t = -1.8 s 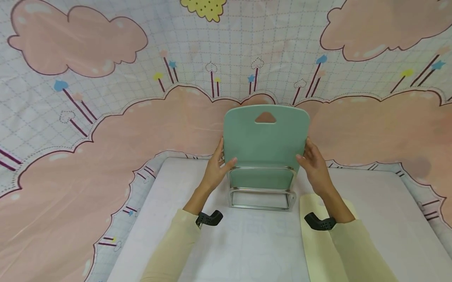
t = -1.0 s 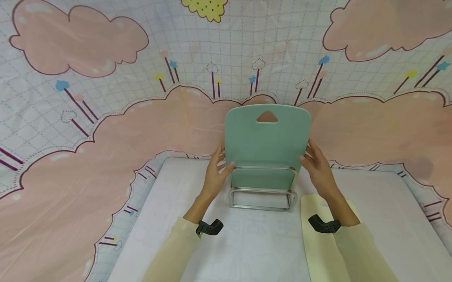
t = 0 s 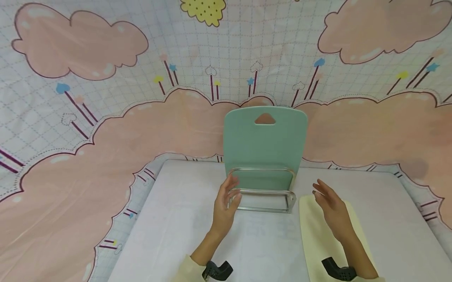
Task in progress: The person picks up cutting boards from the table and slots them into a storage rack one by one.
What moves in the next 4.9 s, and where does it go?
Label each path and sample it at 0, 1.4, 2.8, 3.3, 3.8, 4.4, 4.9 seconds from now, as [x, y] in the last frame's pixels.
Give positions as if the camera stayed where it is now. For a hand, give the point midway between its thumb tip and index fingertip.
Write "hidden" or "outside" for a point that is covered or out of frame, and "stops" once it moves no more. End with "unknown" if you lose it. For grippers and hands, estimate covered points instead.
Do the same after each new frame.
cream cutting board: [333, 243] [333, 243] [333, 243] [337, 237] [341, 237] [343, 237] [346, 235]
left hand: [232, 184] [282, 207] [295, 215] [292, 217] [297, 217] [302, 216] [306, 210]
right hand: [312, 187] [357, 227] [358, 223] [363, 221] [370, 223] [371, 219] [374, 219]

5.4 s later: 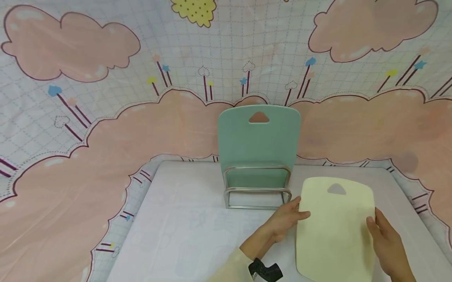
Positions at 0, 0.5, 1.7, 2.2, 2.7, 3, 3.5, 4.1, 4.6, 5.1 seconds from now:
cream cutting board: [335, 230] [332, 222] [335, 204] [335, 195] [337, 187] [331, 183] [323, 180] [321, 179] [315, 176] [306, 175]
left hand: [299, 204] [297, 197] [298, 187] [298, 178] [297, 172] [292, 170] [284, 170] [281, 172] [277, 170] [269, 169]
right hand: [366, 210] [362, 203] [375, 193] [376, 188] [377, 186] [371, 183] [361, 179] [353, 178] [346, 176] [336, 176]

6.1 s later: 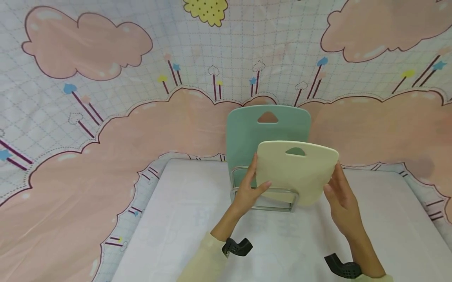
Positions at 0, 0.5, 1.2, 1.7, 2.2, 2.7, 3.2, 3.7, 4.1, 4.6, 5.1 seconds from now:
cream cutting board: [294, 173] [287, 173] [280, 174] [276, 175] [272, 176] [269, 178] [267, 179] [269, 178] [269, 176] [267, 175] hidden
left hand: [258, 167] [252, 168] [246, 169] [243, 170] [240, 170] [237, 174] [236, 175] [238, 174] [238, 170] [235, 170] unknown
right hand: [325, 175] [318, 173] [310, 174] [307, 175] [301, 175] [298, 177] [296, 178] [293, 175] [293, 172] [292, 170] unknown

